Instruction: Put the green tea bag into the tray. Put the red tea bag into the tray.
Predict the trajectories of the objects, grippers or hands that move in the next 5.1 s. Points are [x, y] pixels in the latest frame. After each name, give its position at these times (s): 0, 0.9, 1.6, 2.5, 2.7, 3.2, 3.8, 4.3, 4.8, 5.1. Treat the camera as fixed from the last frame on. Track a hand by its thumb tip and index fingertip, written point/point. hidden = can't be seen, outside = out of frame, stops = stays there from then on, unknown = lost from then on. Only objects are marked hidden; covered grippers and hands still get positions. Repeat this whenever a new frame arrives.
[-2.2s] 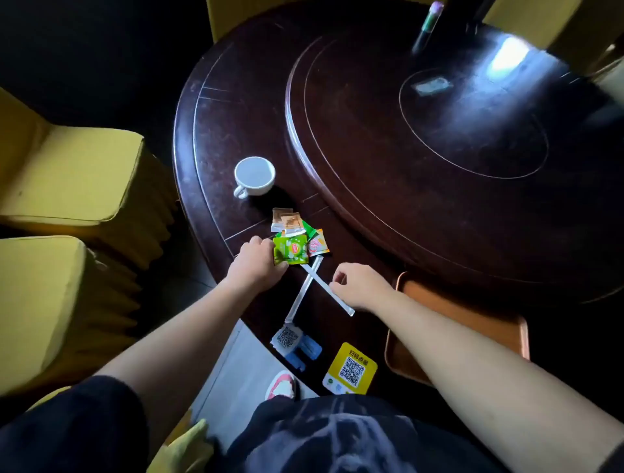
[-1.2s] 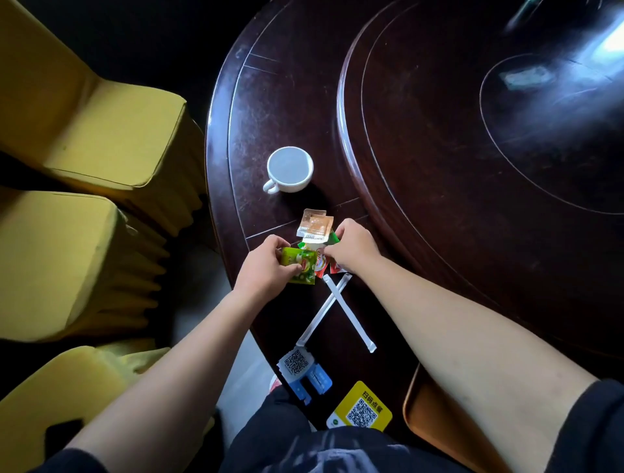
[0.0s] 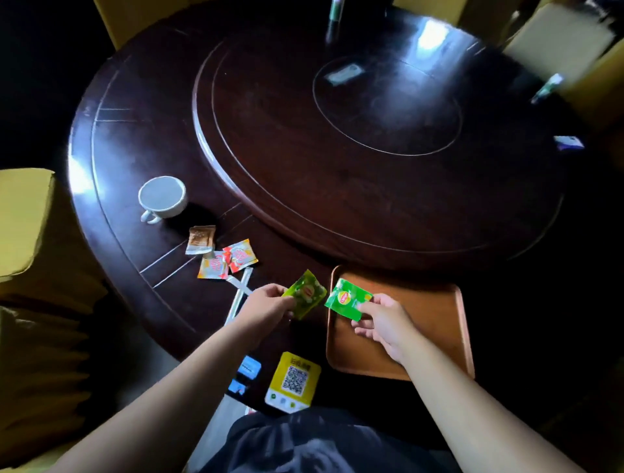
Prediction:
light green tea bag: [305, 294] [349, 300] [349, 282] stops
dark green tea bag: [348, 298] [384, 304] [378, 291] [381, 288] stops
red Coffee-mate packet: [214, 265] [214, 265] [214, 265] [214, 265] [214, 265] [214, 265] [214, 261] [210, 263] [288, 281] [344, 310]
red Coffee-mate packet: [240, 256] [240, 256] [240, 256] [240, 256] [240, 256] [240, 256] [236, 254] [238, 255] [333, 285] [373, 308]
left hand: [293, 306]/[292, 303] [345, 310]/[340, 296] [359, 307]/[358, 295] [336, 306]/[327, 302] [298, 307]/[289, 301] [212, 283]/[197, 281] [223, 263]/[197, 257] [206, 256]/[200, 255] [274, 283]/[278, 283] [333, 305]/[335, 310]
right hand: [357, 308]/[359, 305] [395, 318]/[399, 306] [378, 304]/[377, 285] [371, 305]/[374, 304] [344, 302]/[351, 306] [271, 284]/[279, 284] [232, 261]/[245, 235] [245, 248]/[246, 249] [347, 289]/[344, 281] [386, 315]/[384, 314]

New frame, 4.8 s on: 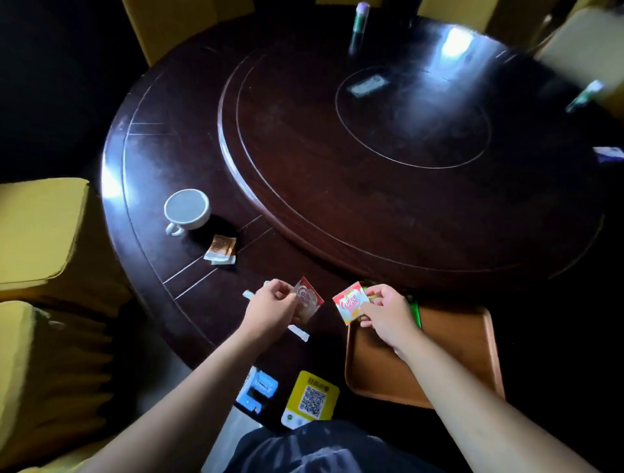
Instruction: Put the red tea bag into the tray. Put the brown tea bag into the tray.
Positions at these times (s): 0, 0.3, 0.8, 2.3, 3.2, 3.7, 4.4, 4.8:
red Coffee-mate packet: [306, 298] [362, 330] [376, 339] [372, 338] hidden hidden hidden hidden
red Coffee-mate packet: [352, 302] [392, 328] [407, 348] [401, 340] hidden hidden hidden hidden
brown sugar packet: hidden hidden hidden hidden [212, 258] [220, 263] [232, 271] [277, 286]
brown sugar packet: [220, 248] [220, 248] [220, 248] [220, 248] [220, 248] [221, 245] [243, 258] [326, 312]
left hand: [292, 300]/[295, 300] [352, 324]/[354, 330] [373, 337]/[358, 344] [364, 358]/[359, 348] [211, 276]/[201, 270] [218, 254]/[209, 253] [228, 265]/[228, 269] [271, 291]/[275, 298]
right hand: [366, 308]/[364, 299] [407, 337]/[405, 335] [421, 359]/[426, 357] [397, 345]/[398, 342] [246, 280]/[251, 274] [219, 259]/[223, 236] [243, 273]/[245, 278] [327, 300]/[322, 304]

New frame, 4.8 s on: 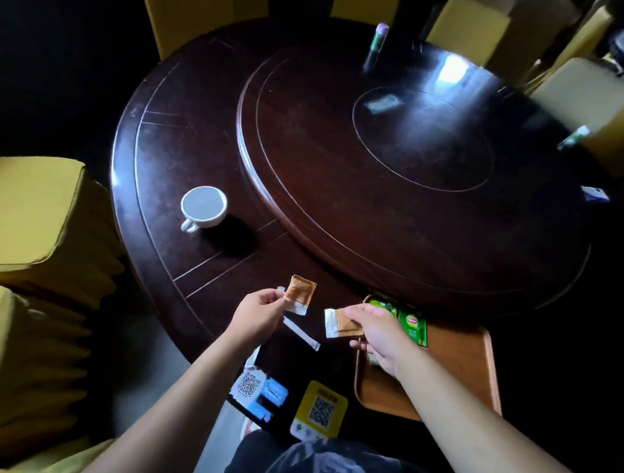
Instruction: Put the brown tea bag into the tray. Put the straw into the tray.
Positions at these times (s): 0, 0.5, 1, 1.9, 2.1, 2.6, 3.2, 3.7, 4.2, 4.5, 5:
brown sugar packet: [299, 294] [388, 354] [385, 394] [383, 383] [383, 384] [385, 388] hidden hidden hidden [391, 388] [391, 388]
brown sugar packet: [343, 323] [426, 383] [420, 405] [416, 393] [415, 394] [418, 397] hidden hidden hidden [417, 403] [417, 403]
paper-wrapped straw: [264, 327] [264, 327] [264, 327] [264, 327] [264, 327] [264, 327] [264, 327] [264, 322] [267, 326] [330, 345] [467, 378]
paper-wrapped straw: [297, 331] [297, 331] [297, 331] [297, 331] [297, 331] [297, 331] [297, 331] [278, 323] [295, 324] [372, 349] [491, 388]
left hand: [293, 299]/[295, 305] [386, 360]/[380, 364] [392, 378]/[395, 371] [399, 421]/[393, 392] [401, 423]/[395, 387] [392, 417]/[385, 395] [270, 351]/[259, 342] [258, 334]/[251, 338] [261, 341]/[256, 342] [318, 358]/[323, 353] [447, 387]/[448, 388]
right hand: [346, 311]/[341, 315] [433, 387]/[431, 386] [427, 401]/[427, 410] [418, 407]/[414, 391] [413, 404]/[414, 389] [415, 397]/[414, 384] [325, 354]/[325, 344] [282, 329]/[290, 324] [300, 331]/[304, 334] [369, 351]/[373, 354] [479, 382]/[476, 385]

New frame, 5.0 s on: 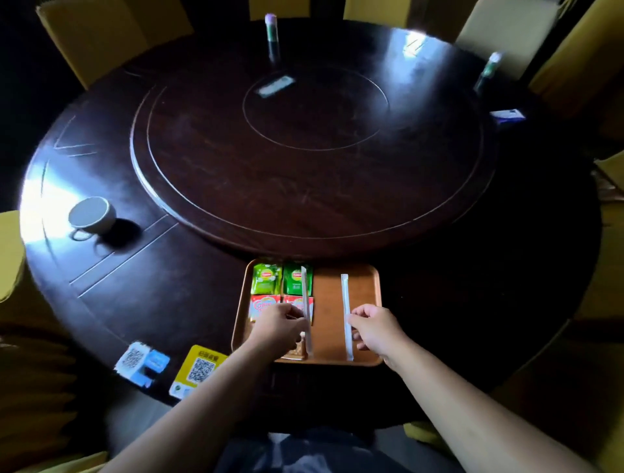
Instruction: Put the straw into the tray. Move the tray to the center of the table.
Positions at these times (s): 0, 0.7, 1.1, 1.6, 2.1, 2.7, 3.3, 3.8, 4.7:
paper-wrapped straw: [306, 309] [331, 316] [330, 318] [334, 318] [315, 194] stops
paper-wrapped straw: [347, 317] [352, 317] [352, 317] [354, 318] [331, 194] stops
orange-brown tray: [308, 312] [308, 312] [308, 312] [308, 312] [308, 312] [309, 312] [285, 318] [278, 257] [292, 189]
left hand: [307, 325]/[307, 325] [328, 315]/[325, 312] [329, 335]/[336, 304] [337, 335]/[339, 302] [292, 309]/[288, 292] [244, 309]/[242, 300] [210, 322]/[212, 316] [208, 262]/[209, 254] [237, 193]/[238, 187]
right hand: [351, 316]/[349, 320] [353, 315]/[356, 317] [352, 326]/[352, 302] [353, 328]/[351, 302] [360, 324]/[359, 315] [378, 317]/[384, 306] [359, 320]/[362, 311] [349, 260]/[351, 254] [351, 197]/[350, 192]

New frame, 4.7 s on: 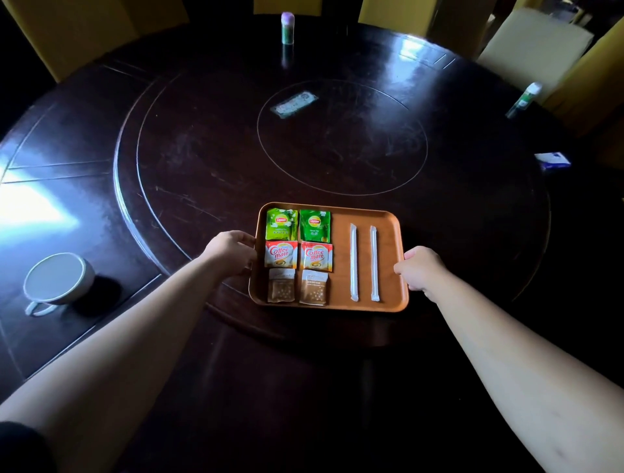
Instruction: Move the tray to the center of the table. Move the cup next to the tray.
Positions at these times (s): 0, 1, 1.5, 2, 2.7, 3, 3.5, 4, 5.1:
white cup: [59, 281] [59, 281] [59, 281] [59, 281] [60, 278] [69, 281] [157, 256] [223, 242] [238, 234]
left hand: [259, 259]/[259, 249] [260, 265]/[258, 261] [166, 336]/[163, 331] [38, 354]/[34, 351] [43, 304]/[43, 321] [50, 302]/[54, 321] [130, 278]/[128, 296] [200, 260]/[194, 274] [210, 241]/[207, 238]
right hand: [402, 269]/[401, 264] [392, 273]/[404, 259] [290, 312]/[295, 303] [188, 328]/[197, 310] [192, 322]/[196, 298] [201, 331]/[204, 301] [248, 353]/[241, 306] [250, 350]/[244, 306] [251, 348]/[244, 306]

